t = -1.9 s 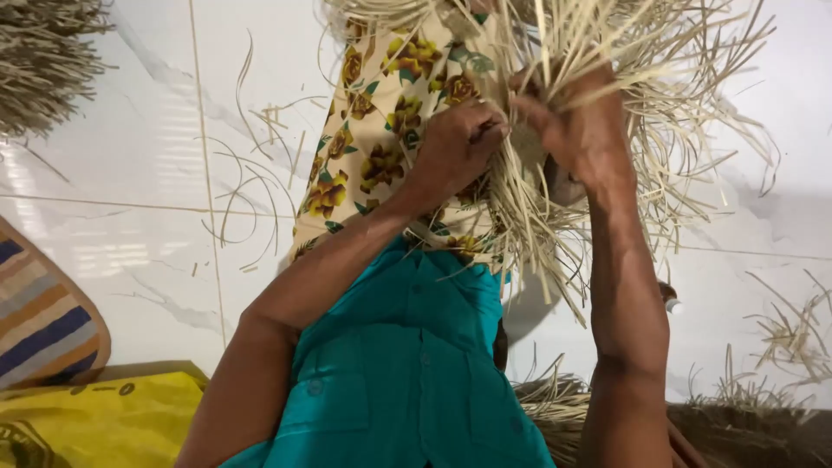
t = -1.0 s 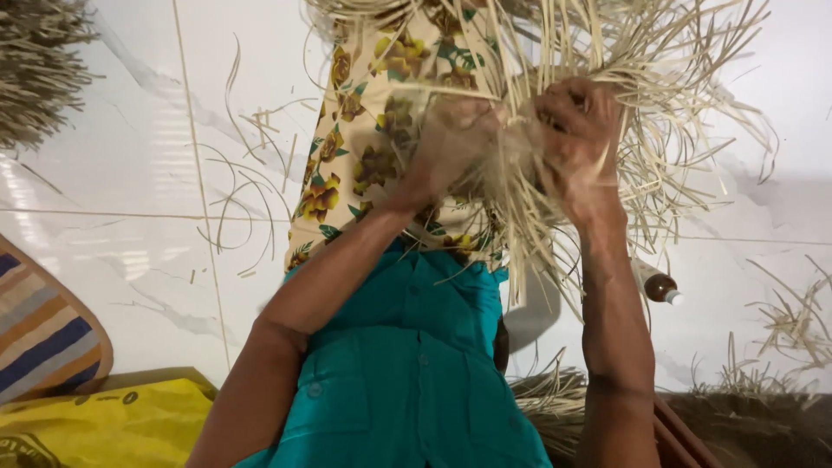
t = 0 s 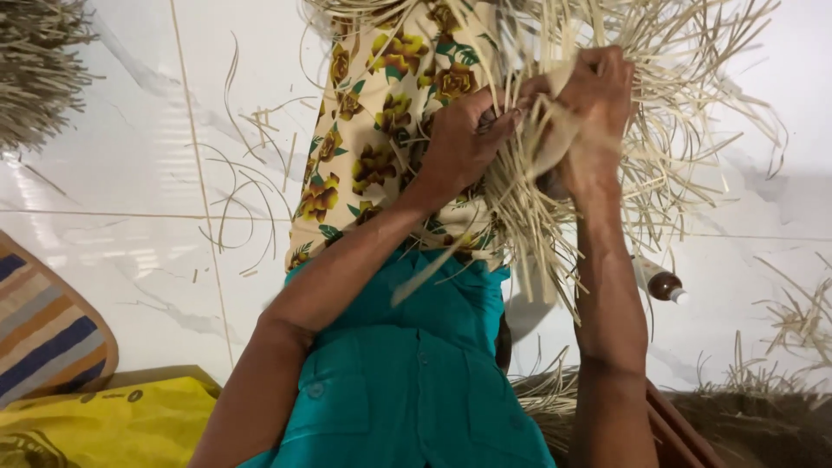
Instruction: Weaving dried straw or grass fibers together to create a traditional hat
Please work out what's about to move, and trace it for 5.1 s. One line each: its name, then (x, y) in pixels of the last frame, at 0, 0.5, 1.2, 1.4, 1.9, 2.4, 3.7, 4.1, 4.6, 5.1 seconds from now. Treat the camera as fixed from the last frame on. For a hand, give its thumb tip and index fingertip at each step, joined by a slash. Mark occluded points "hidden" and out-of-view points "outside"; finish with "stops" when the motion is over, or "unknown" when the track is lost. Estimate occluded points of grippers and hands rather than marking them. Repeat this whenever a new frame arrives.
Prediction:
partly woven straw hat on wooden form: (553, 117) (560, 117) (559, 121) (560, 121) (561, 116) (564, 117) (574, 117) stops
left hand: (520, 119)/(512, 126) (520, 117)/(517, 128) (518, 124)/(518, 108) (518, 114)/(468, 126) (527, 113)/(511, 121) (518, 100)/(542, 105) (515, 127)/(527, 108) (537, 109)/(533, 104) (537, 110)/(502, 128) (538, 113)/(520, 128)
right hand: (537, 83)/(576, 69) (523, 113)/(539, 114) (533, 118)/(547, 112) (525, 142)/(527, 142) (542, 81)/(548, 89) (553, 91)/(559, 88) (545, 108)/(545, 110) (567, 81)/(589, 78) (558, 99)/(575, 82) (570, 99)/(572, 92)

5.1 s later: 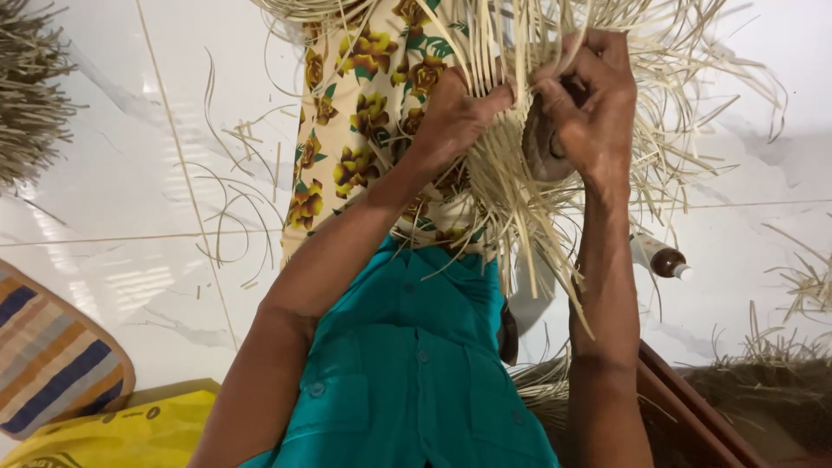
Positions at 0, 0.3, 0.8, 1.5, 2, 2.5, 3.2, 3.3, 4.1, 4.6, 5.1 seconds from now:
left hand: (509, 100)/(492, 117) (519, 95)/(533, 83) (528, 91)/(508, 80) (524, 91)/(480, 115) (534, 89)/(512, 113) (536, 94)/(508, 117) (534, 81)/(488, 105) (532, 84)/(501, 94) (539, 88)/(524, 82) (532, 82)/(515, 107) (534, 89)/(516, 105)
right hand: (539, 82)/(539, 75) (540, 92)/(535, 82) (554, 64)/(587, 47) (547, 84)/(554, 102) (554, 25)/(550, 38) (551, 60)/(555, 62) (589, 126)/(588, 122) (572, 102)/(581, 93) (545, 11)/(551, 20) (558, 86)/(559, 82) (547, 87)/(545, 85)

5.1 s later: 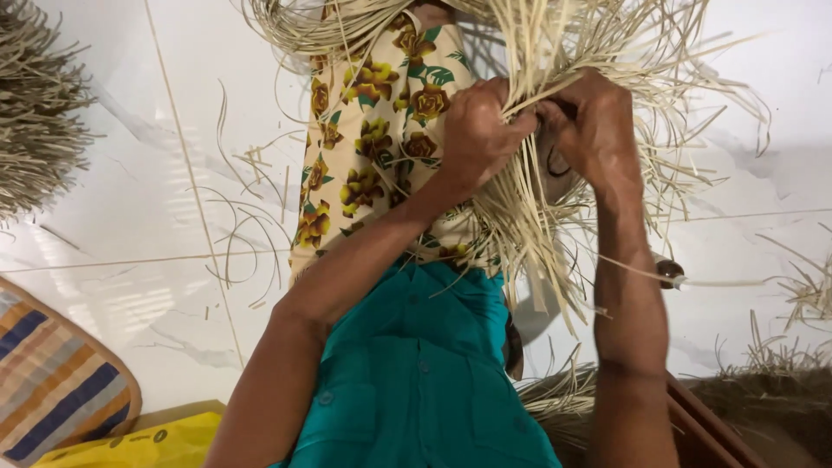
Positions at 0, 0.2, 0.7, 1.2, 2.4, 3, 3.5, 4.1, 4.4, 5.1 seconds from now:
partly woven straw hat on wooden form: (556, 120) (555, 119) (553, 126) (543, 127) (531, 125) (523, 128) (521, 125) (528, 115) (537, 133) (534, 156)
left hand: (527, 107)/(511, 122) (520, 99)/(516, 112) (522, 110)/(495, 88) (469, 80)/(475, 71) (456, 133)/(449, 147) (465, 157)/(463, 138) (459, 132)/(454, 136) (468, 118)/(472, 122) (474, 115)/(470, 118) (474, 140)/(452, 170)
right hand: (540, 104)/(538, 103) (529, 98)/(546, 110) (445, 182)/(421, 173) (398, 206)/(395, 200) (475, 114)/(479, 120) (466, 134)/(484, 95) (464, 108)/(473, 94) (484, 99)/(494, 70) (473, 159)/(484, 160) (482, 167)/(490, 140)

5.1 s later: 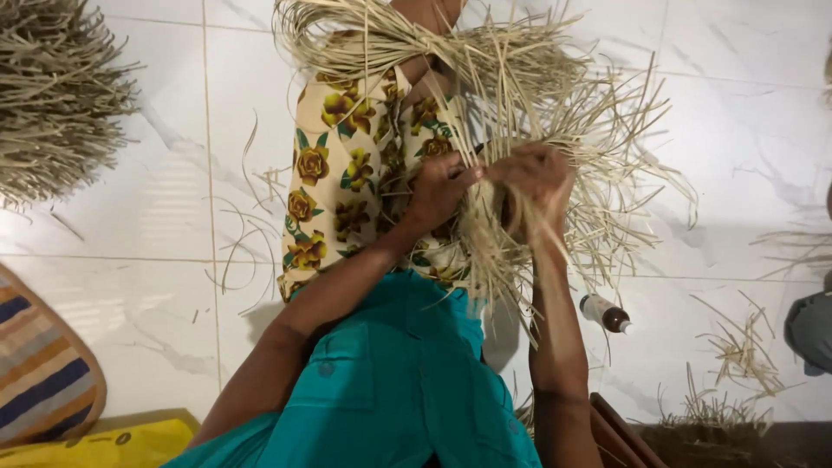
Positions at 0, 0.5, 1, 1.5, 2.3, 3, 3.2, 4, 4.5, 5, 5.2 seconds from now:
partly woven straw hat on wooden form: (526, 182) (512, 172) (511, 169) (518, 175) (522, 173) (522, 173) (522, 167) (524, 171) stops
left hand: (481, 163)/(458, 188) (470, 152)/(473, 170) (458, 160)/(478, 157) (488, 162)/(487, 177) (494, 158)/(476, 169) (500, 146)/(502, 156) (486, 150)/(490, 173) (510, 157)/(502, 157) (504, 156)/(512, 159) (513, 166)/(501, 175) (513, 167)/(498, 174)
right hand: (483, 188)/(490, 168) (502, 196)/(486, 176) (488, 188)/(486, 183) (484, 198)/(484, 187) (500, 139)/(512, 141) (502, 172)/(511, 162) (517, 181)/(498, 173) (518, 143)/(519, 150) (517, 166)/(516, 170) (528, 127)/(540, 139) (527, 157)/(520, 157)

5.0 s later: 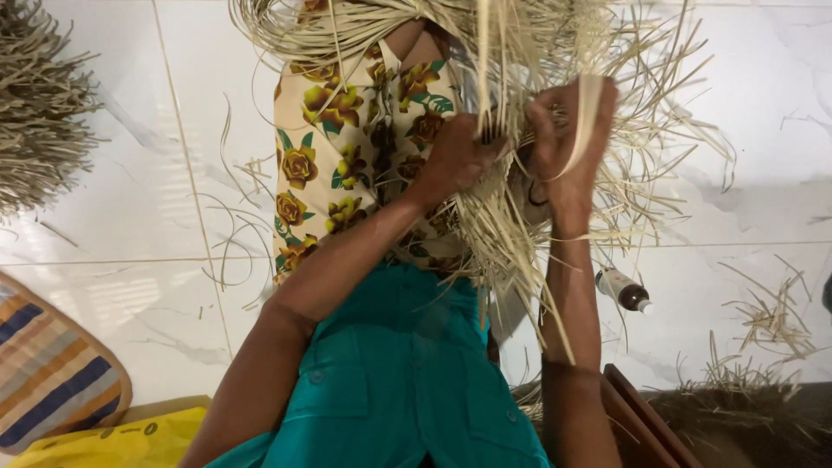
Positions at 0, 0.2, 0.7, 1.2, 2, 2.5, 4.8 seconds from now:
partly woven straw hat on wooden form: (533, 148) (529, 149) (529, 148) (530, 150) (535, 157) (533, 153) (544, 179)
left hand: (510, 144)/(498, 154) (511, 145)/(494, 154) (513, 134)/(471, 160) (512, 131)/(484, 155) (515, 172)/(511, 140) (502, 158)/(493, 140) (314, 102)/(315, 90)
right hand: (525, 101)/(540, 113) (525, 135)/(518, 134) (527, 149)/(525, 155) (527, 200)/(499, 216) (616, 136)/(607, 129) (604, 125)/(609, 112) (652, 157)/(655, 151)

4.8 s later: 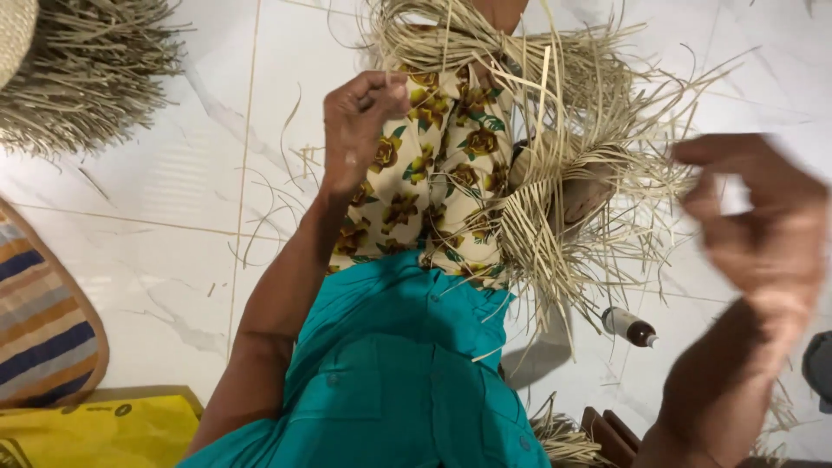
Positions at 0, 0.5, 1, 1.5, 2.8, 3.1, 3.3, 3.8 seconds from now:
single straw strand: hidden (456, 99) (585, 60) outside (669, 50) (671, 58) (537, 198) (544, 182)
left hand: (405, 91)/(405, 82) (469, 110)/(472, 106) (456, 95)/(464, 96) (388, 80)/(373, 48) (395, 110)/(395, 103) (418, 136)/(428, 139) (501, 203)/(499, 221) (530, 197)/(547, 181)
right hand: (687, 187)/(691, 182) (467, 115)/(455, 90) (703, 93)/(687, 105) outside unknown

